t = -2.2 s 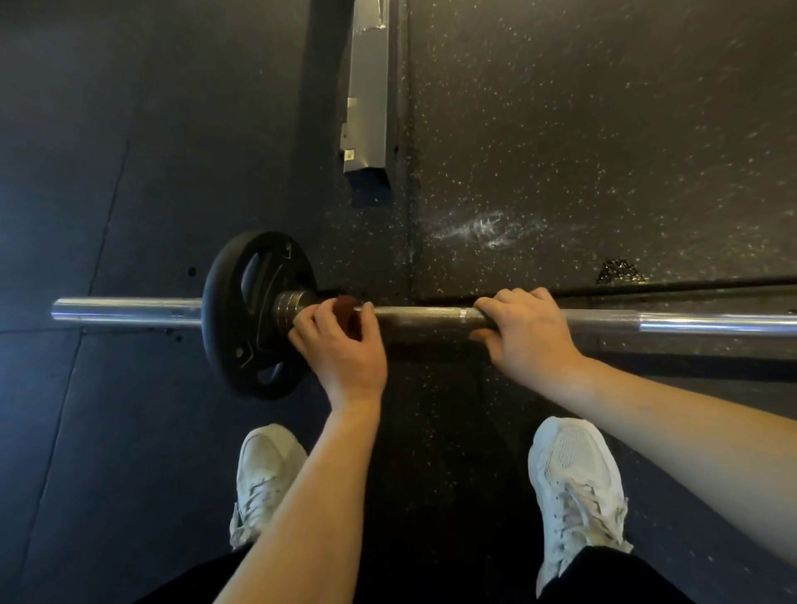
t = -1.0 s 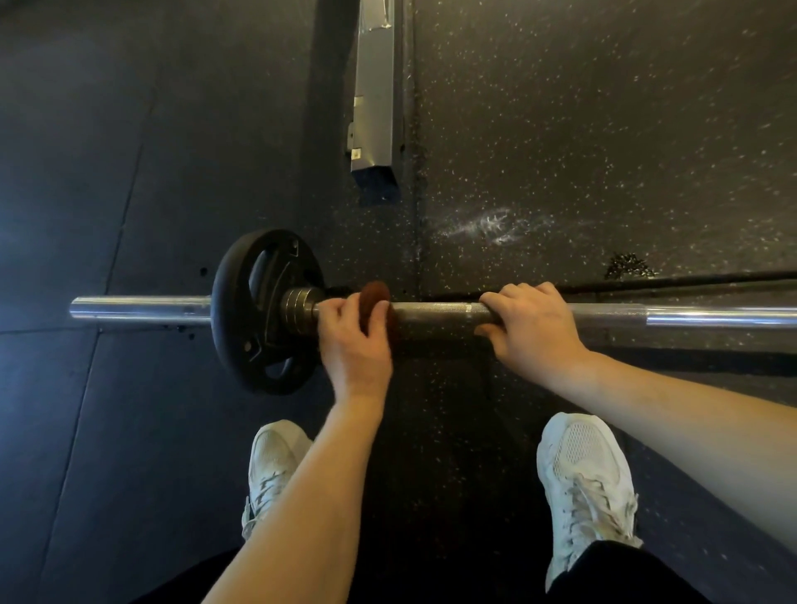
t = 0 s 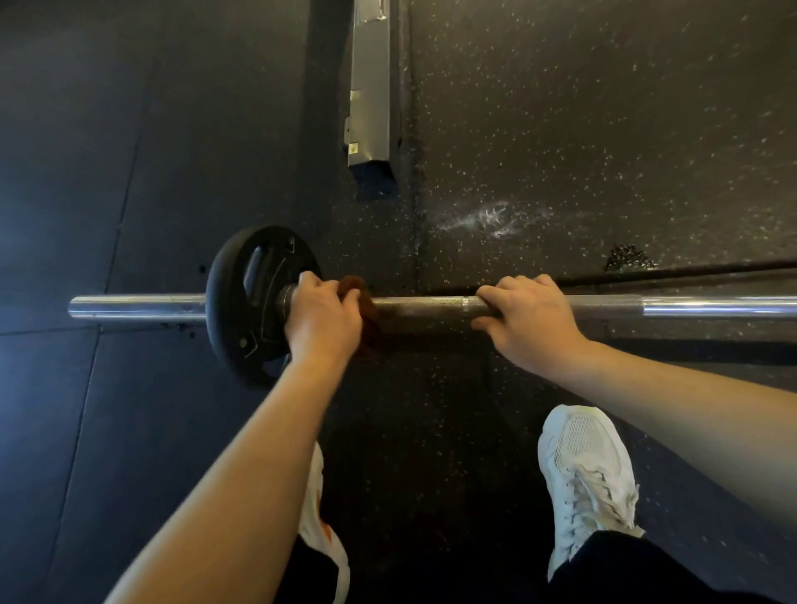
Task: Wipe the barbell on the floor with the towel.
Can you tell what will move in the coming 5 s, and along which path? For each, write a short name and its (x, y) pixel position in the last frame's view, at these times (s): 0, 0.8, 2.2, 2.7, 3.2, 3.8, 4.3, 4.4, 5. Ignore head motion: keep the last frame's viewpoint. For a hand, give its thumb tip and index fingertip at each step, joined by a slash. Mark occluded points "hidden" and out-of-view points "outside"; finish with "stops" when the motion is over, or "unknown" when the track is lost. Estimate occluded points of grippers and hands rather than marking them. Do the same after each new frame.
dark brown towel: (357, 306) (363, 334) (398, 300) (340, 303) (70, 313) (172, 333) (322, 283) (315, 315) (300, 305)
left hand: (357, 285)/(349, 291) (359, 311)/(352, 303) (390, 239)/(387, 251) (298, 286)/(328, 258) outside/(5, 308) (149, 332)/(157, 339) (234, 307)/(218, 254) stops
right hand: (475, 317)/(477, 298) (486, 319)/(480, 308) (392, 288)/(392, 272) (353, 278)/(358, 266) (128, 291)/(130, 269) (152, 264)/(168, 286) (314, 305)/(318, 279) (312, 329)/(313, 304) (289, 277)/(292, 279)

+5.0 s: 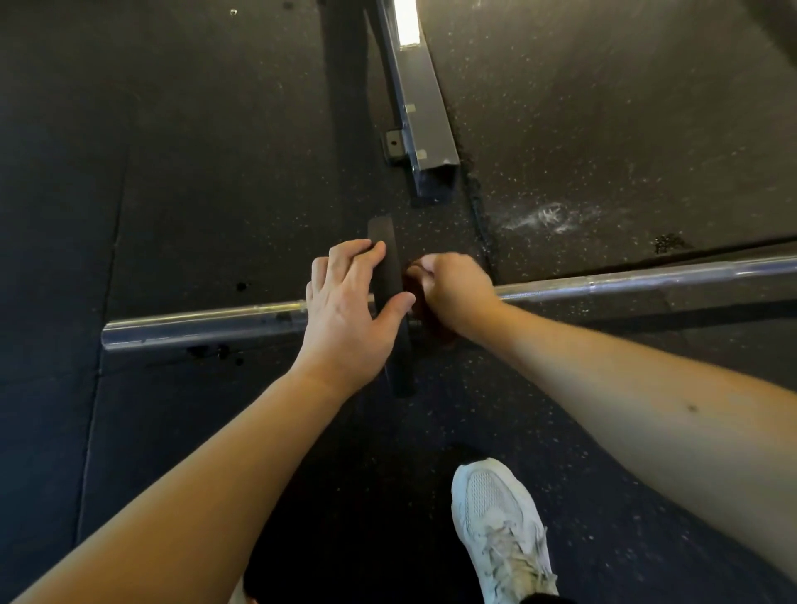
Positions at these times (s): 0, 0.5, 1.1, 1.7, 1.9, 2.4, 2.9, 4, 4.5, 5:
dark brown towel: (422, 299) (427, 308) (470, 311) (461, 299) (449, 290) (419, 300) (420, 284) (478, 307) (429, 290) (435, 310)
left hand: (405, 293)/(375, 240) (406, 293)/(378, 238) (353, 351)/(339, 296) (358, 327)/(346, 301) (358, 332)/(350, 297) (352, 340)/(342, 287) (343, 328)/(343, 296) (348, 344)/(345, 291) (337, 328)/(343, 288) (333, 342)/(353, 317)
right hand: (414, 268)/(407, 274) (413, 276)/(405, 279) (461, 299)/(462, 276) (452, 317)/(461, 263) (442, 303)/(444, 254) (411, 279)/(404, 275) (413, 277)/(405, 266) (486, 299)/(480, 294) (424, 292)/(420, 280) (426, 276)/(423, 267)

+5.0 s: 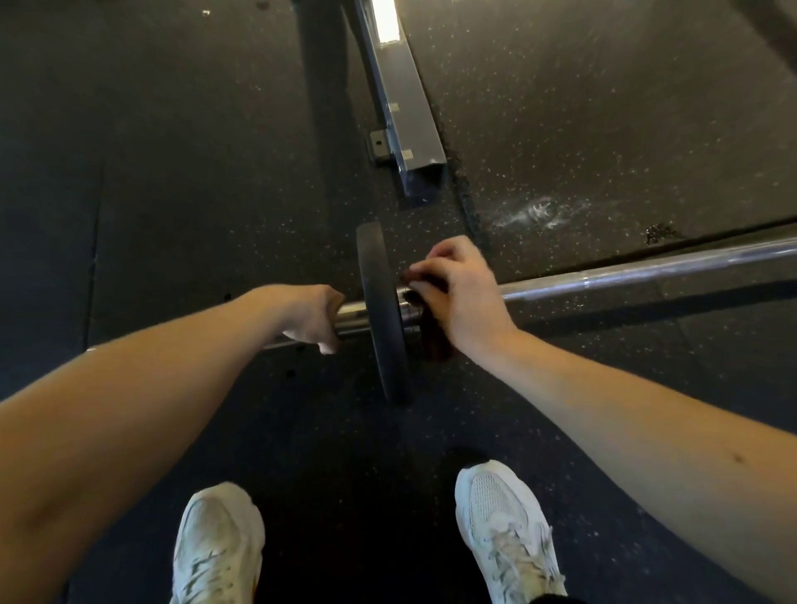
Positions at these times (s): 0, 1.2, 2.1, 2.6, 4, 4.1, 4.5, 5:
dark brown towel: (430, 318) (427, 366) (405, 299) (271, 409) (288, 345) (286, 342) (135, 353) (136, 358)
left hand: (326, 355)/(346, 328) (326, 337)/(332, 293) (253, 357)/(274, 316) (219, 359)/(227, 328) (83, 365)/(83, 343) (78, 367)/(74, 347) (75, 369)/(75, 360) (64, 371)/(73, 360)
right hand: (418, 283)/(415, 274) (423, 362)/(415, 348) (384, 239)/(379, 224) (274, 375)/(304, 343) (301, 331)/(292, 314) (288, 338)/(289, 321) (156, 359)/(142, 347) (156, 380)/(133, 365)

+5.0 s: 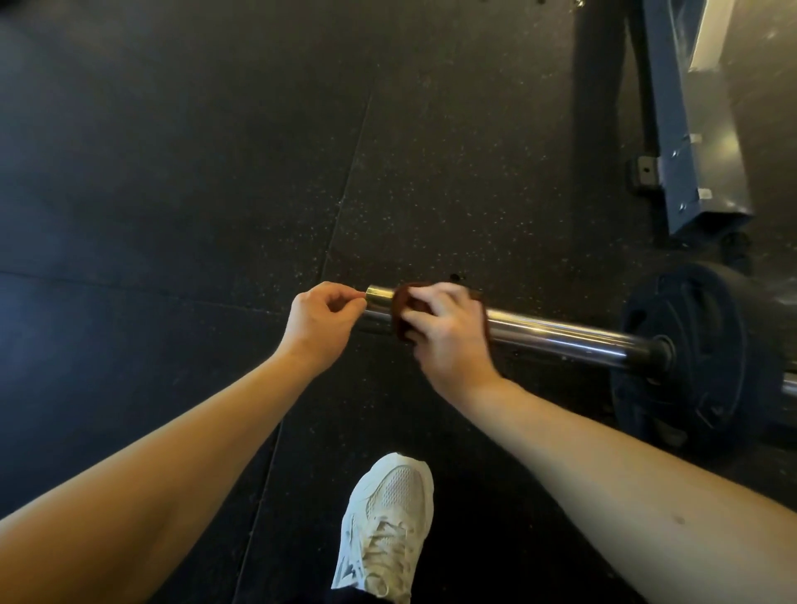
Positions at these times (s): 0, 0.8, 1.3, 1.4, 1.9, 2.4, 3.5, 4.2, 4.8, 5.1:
dark brown towel: (411, 310) (404, 305) (575, 346) (567, 341) (455, 298) (526, 320) (457, 311) (586, 347) (613, 350) (555, 339)
left hand: (357, 300)/(362, 293) (351, 291)/(363, 296) (368, 302)/(366, 293) (366, 301)/(364, 292) (367, 301)/(364, 294) (366, 294)/(365, 293) (376, 290)/(364, 286) (378, 275)/(385, 301) (383, 281)/(380, 315) (383, 271)/(377, 315)
right hand: (421, 337)/(407, 316) (410, 337)/(401, 301) (599, 343)/(599, 322) (590, 334)/(591, 318) (446, 307)/(448, 306) (494, 309)/(494, 308) (438, 343)/(430, 298) (588, 365)/(604, 328) (616, 375)/(635, 332) (514, 366)/(518, 313)

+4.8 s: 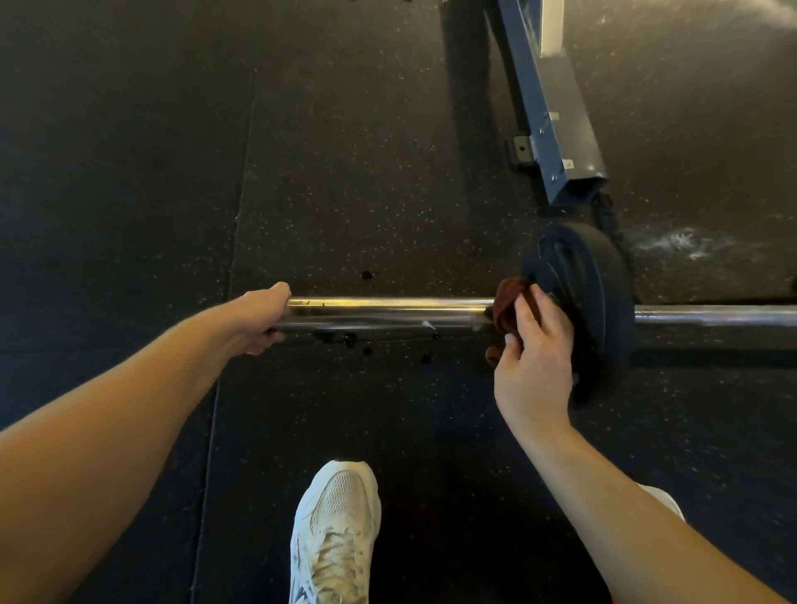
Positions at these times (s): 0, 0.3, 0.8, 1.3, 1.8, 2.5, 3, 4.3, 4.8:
dark brown towel: (508, 316) (459, 316) (510, 320) (510, 320) (499, 332) (493, 332) (499, 323) (382, 311) (473, 315)
left hand: (288, 292)/(292, 326) (285, 281)/(289, 327) (313, 328)/(306, 301) (314, 329)/(305, 302) (313, 325)/(304, 298) (313, 324)/(306, 298) (317, 322)/(308, 295) (276, 306)/(282, 293) (280, 292)/(288, 306)
right hand: (514, 338)/(523, 296) (428, 349)/(421, 298) (507, 350)/(509, 316) (500, 337)/(505, 314) (496, 335)/(500, 313) (474, 335)/(488, 310) (493, 341)/(497, 311) (396, 341)/(383, 315) (470, 342)/(476, 304)

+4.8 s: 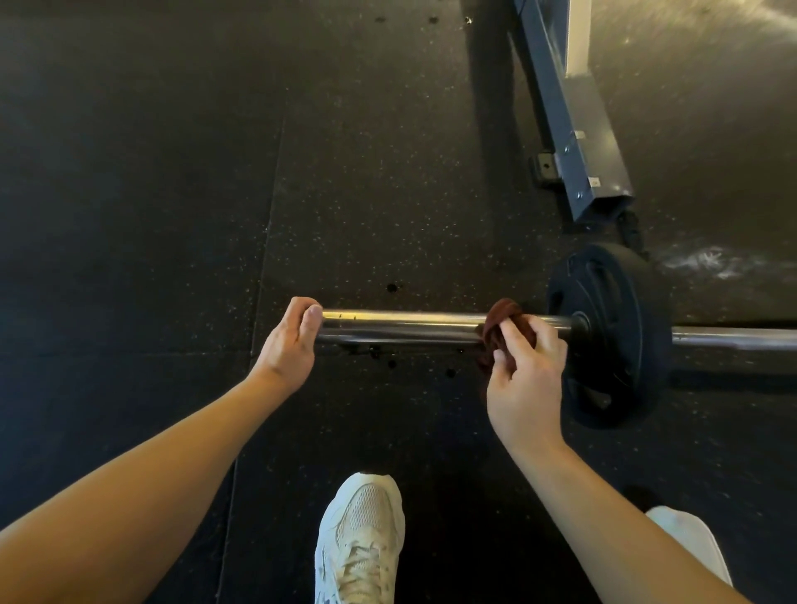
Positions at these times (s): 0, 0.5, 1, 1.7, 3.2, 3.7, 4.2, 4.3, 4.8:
dark brown towel: (503, 331) (530, 320) (404, 327) (335, 320) (496, 342) (540, 333) (409, 329) (457, 331) (357, 325)
left hand: (314, 304)/(320, 318) (321, 305)/(322, 331) (315, 290)/(316, 317) (295, 309)/(316, 303) (317, 309)/(328, 311) (317, 302)/(319, 323) (314, 286)/(314, 308) (310, 298)/(313, 309) (301, 313)/(314, 301)
right hand: (499, 358)/(506, 321) (518, 343)/(529, 316) (415, 352)/(401, 331) (335, 343)/(325, 316) (499, 365)/(507, 324) (538, 350)/(553, 311) (405, 352)/(394, 314) (474, 355)/(468, 317) (349, 354)/(333, 313)

